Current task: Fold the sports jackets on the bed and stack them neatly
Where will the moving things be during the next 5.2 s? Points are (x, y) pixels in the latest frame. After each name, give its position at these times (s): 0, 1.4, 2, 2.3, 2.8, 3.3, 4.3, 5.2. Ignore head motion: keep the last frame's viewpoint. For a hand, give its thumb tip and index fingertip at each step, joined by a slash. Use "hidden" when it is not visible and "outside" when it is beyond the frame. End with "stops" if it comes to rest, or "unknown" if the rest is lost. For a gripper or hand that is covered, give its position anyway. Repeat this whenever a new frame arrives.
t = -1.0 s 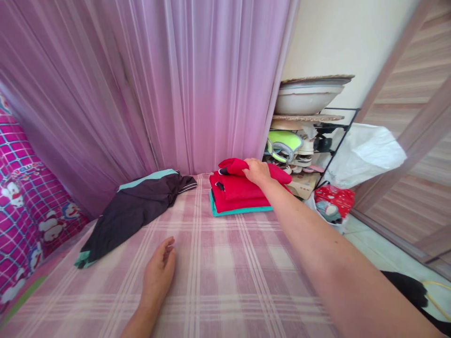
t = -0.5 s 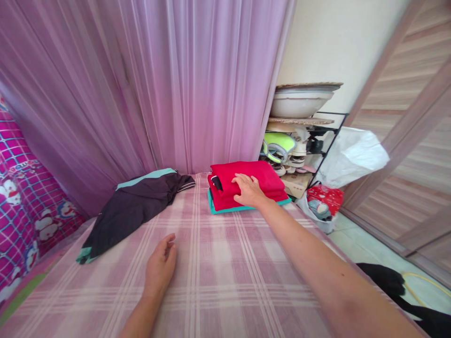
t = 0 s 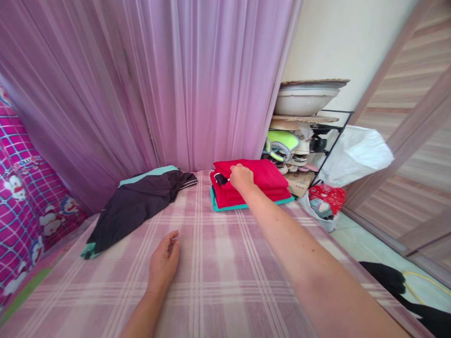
dark jacket with mint side panels: (137, 203) (137, 203) (137, 203) (137, 203) (145, 218) (159, 273) (209, 280) (218, 285)
left hand: (176, 242)/(177, 233) (176, 242)/(177, 233) (174, 242)/(176, 233) (128, 237)/(115, 226) (171, 255)/(171, 251) (192, 337)/(192, 313) outside/(239, 316) (187, 243)/(177, 223)
right hand: (230, 175)/(230, 173) (223, 182)/(231, 170) (227, 219)/(224, 210) (233, 246)/(229, 241) (234, 245)/(228, 242) (215, 289)/(211, 280) unknown

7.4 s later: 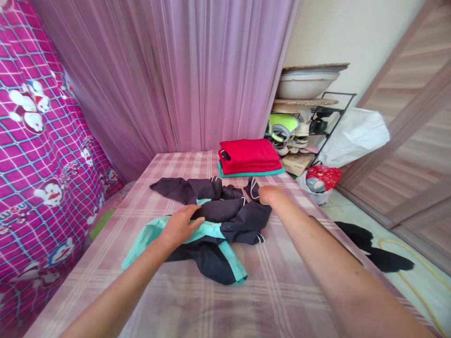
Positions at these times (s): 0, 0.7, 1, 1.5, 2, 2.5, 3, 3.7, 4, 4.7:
dark jacket with mint side panels: (211, 223) (203, 183) (198, 213) (198, 219) (190, 228) (197, 226) (205, 211) (198, 217) (195, 221) (193, 219)
left hand: (203, 218)/(203, 208) (171, 180)/(172, 177) (178, 221)/(174, 222) (165, 200)/(154, 198) (133, 220)/(131, 209) (209, 190)/(209, 185) (209, 159)/(208, 148) (184, 210)/(182, 200) (180, 215)/(177, 205) (164, 216)/(162, 207)
right hand: (256, 197)/(256, 192) (241, 161)/(242, 158) (245, 172)/(246, 173) (260, 197)/(267, 191) (284, 221)/(286, 218) (259, 205)/(261, 207) (268, 187)/(269, 173) (282, 220)/(285, 223) (291, 239)/(294, 241) (258, 201)/(261, 204)

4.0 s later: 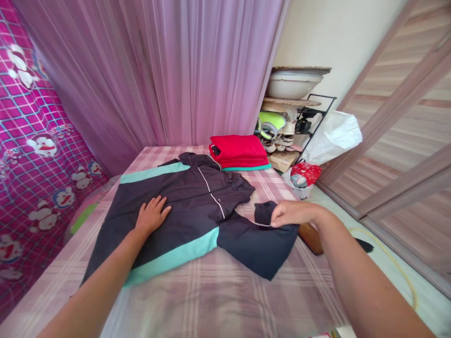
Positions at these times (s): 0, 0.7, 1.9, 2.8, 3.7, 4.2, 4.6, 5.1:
dark jacket with mint side panels: (183, 212) (182, 212) (176, 206) (167, 200) (176, 204) (176, 207) stops
left hand: (168, 208)/(165, 199) (151, 210)/(149, 201) (186, 231)/(189, 221) (179, 225)/(180, 224) (179, 258)/(187, 239) (140, 264)/(151, 248) (125, 259)/(132, 261) (133, 259)/(131, 259)
right hand: (271, 226)/(274, 228) (245, 195)/(247, 197) (265, 188)/(266, 190) (227, 201)/(226, 204) (246, 213)/(248, 214) (246, 208)/(246, 211) (248, 201)/(250, 204) (245, 193)/(247, 185)

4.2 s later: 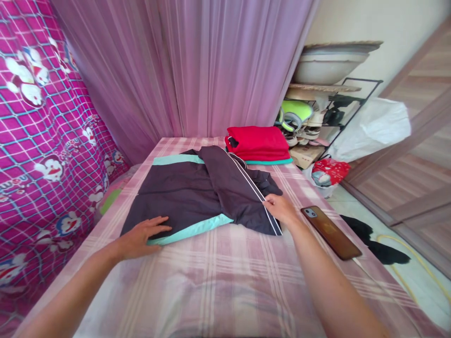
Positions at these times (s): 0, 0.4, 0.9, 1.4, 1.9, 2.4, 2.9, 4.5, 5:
dark jacket with mint side panels: (194, 195) (193, 196) (194, 197) (195, 200) (193, 198) (196, 204) (198, 202) stops
left hand: (161, 245)/(170, 232) (149, 239)/(154, 241) (155, 240)/(154, 240) (202, 201)/(204, 190) (233, 227)/(232, 223) (196, 186)/(193, 180) (189, 192)/(185, 183) (176, 156)/(176, 152) (182, 145)/(180, 144)
right hand: (264, 202)/(263, 205) (267, 195)/(268, 198) (263, 186)/(266, 179) (242, 184)/(240, 183) (257, 215)/(252, 217) (251, 166)/(248, 169) (247, 167)/(250, 166) (238, 180)/(241, 174) (238, 180)/(240, 174)

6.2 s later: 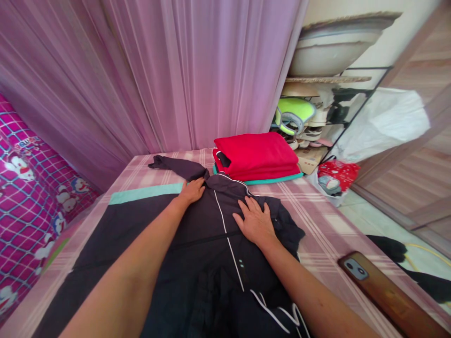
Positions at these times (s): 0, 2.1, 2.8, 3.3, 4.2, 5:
dark jacket with mint side panels: (190, 246) (186, 253) (192, 251) (192, 250) (185, 262) (185, 262)
left hand: (203, 184)/(206, 178) (90, 244)/(89, 246) (103, 245)/(95, 253) unknown
right hand: (236, 213)/(239, 201) (272, 215)/(275, 220) (281, 218)/(283, 219) (287, 214)/(288, 212) (197, 222)/(191, 211) (195, 210)/(194, 198)

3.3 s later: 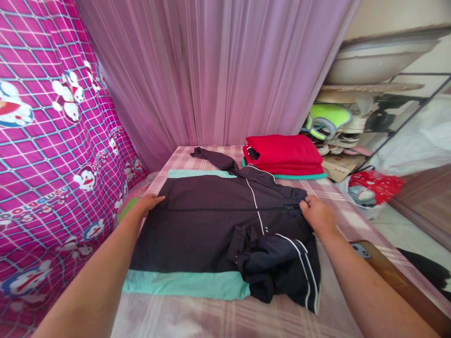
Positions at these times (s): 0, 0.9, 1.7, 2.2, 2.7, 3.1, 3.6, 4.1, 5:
right hand: (304, 202)/(305, 202) (229, 195)/(224, 188) (226, 189)/(224, 181) (249, 206)/(249, 195) stops

